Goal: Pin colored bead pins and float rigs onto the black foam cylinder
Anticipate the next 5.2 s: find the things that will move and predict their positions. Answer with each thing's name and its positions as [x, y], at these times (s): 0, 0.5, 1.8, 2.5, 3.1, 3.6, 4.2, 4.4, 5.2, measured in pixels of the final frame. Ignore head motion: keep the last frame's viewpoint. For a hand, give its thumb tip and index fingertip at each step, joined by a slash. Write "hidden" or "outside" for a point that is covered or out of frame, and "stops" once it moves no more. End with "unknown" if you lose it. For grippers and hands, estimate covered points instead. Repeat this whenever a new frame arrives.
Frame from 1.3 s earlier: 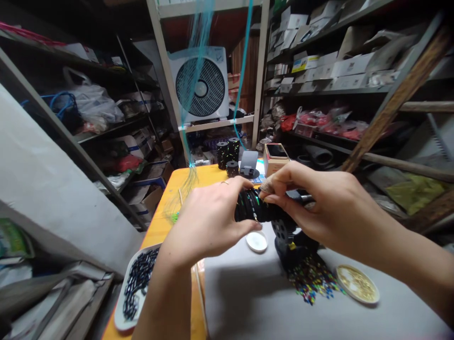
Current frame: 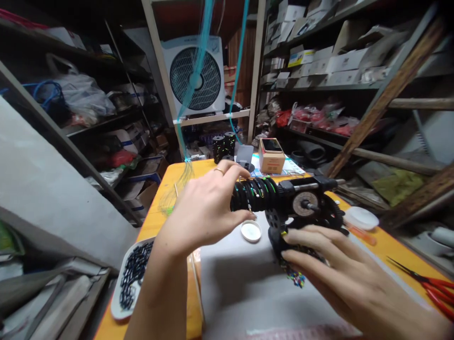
black foam cylinder with colored pins and rigs: [247, 195] [249, 195] [236, 195] [235, 196] [235, 197] [235, 195] [253, 198] [255, 196] [249, 199]
left hand: [249, 211]/[249, 181] [247, 209]/[250, 178] [242, 210]/[241, 183] [242, 213]/[239, 182] [239, 210]/[240, 184] [241, 212]/[239, 185] [248, 221]/[268, 183] [243, 214]/[261, 183] [255, 210]/[262, 185]
right hand: [306, 260]/[283, 258] [281, 255]/[272, 261] [251, 176]/[249, 181] [250, 182]/[247, 186] [251, 192]/[247, 193] [266, 213]/[244, 194] [266, 184]/[247, 177] [261, 170]/[249, 185] [264, 173]/[256, 183]

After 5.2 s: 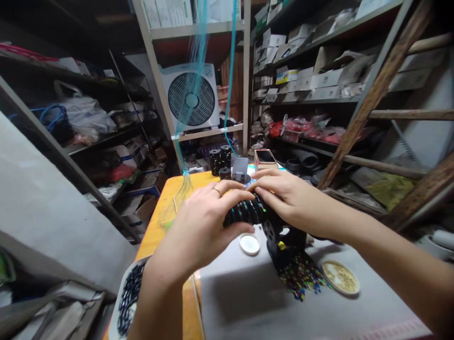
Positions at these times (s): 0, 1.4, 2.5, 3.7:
right hand: [255, 188]/[249, 197] [299, 291]/[290, 297] [263, 198]/[261, 201] [264, 210]/[258, 211]

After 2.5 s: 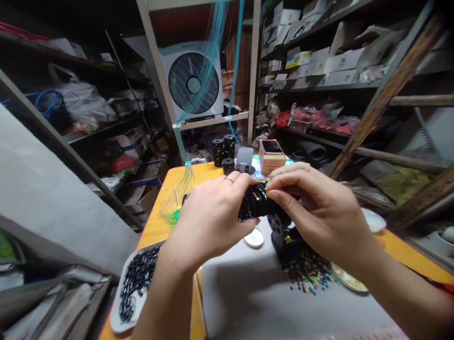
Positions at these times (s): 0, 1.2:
right hand: [274, 188]/[272, 192] [274, 202]/[267, 203]

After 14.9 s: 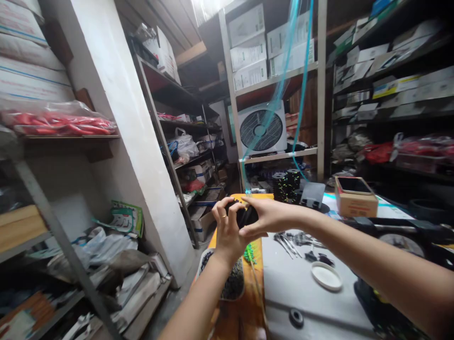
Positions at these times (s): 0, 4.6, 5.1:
bare grooved black foam cylinder: [243, 215] [298, 226] [313, 224]
right hand: [237, 223]/[235, 205] [337, 254]/[323, 219] unknown

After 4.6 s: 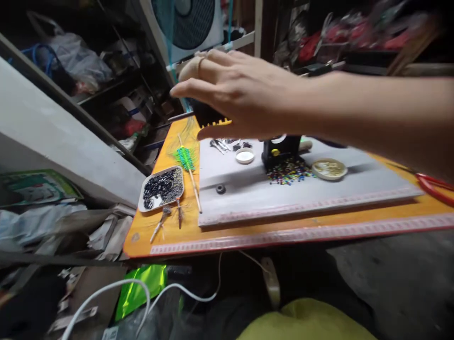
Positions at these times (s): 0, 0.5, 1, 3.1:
bare grooved black foam cylinder: [209, 110] [222, 102] stops
bare grooved black foam cylinder: hidden hidden outside [155, 122]
white power bank with cable: [271, 281] [270, 278] outside hidden
right hand: [225, 105]/[225, 84] [278, 302]/[272, 280] outside/[210, 332] [203, 157]/[162, 132]

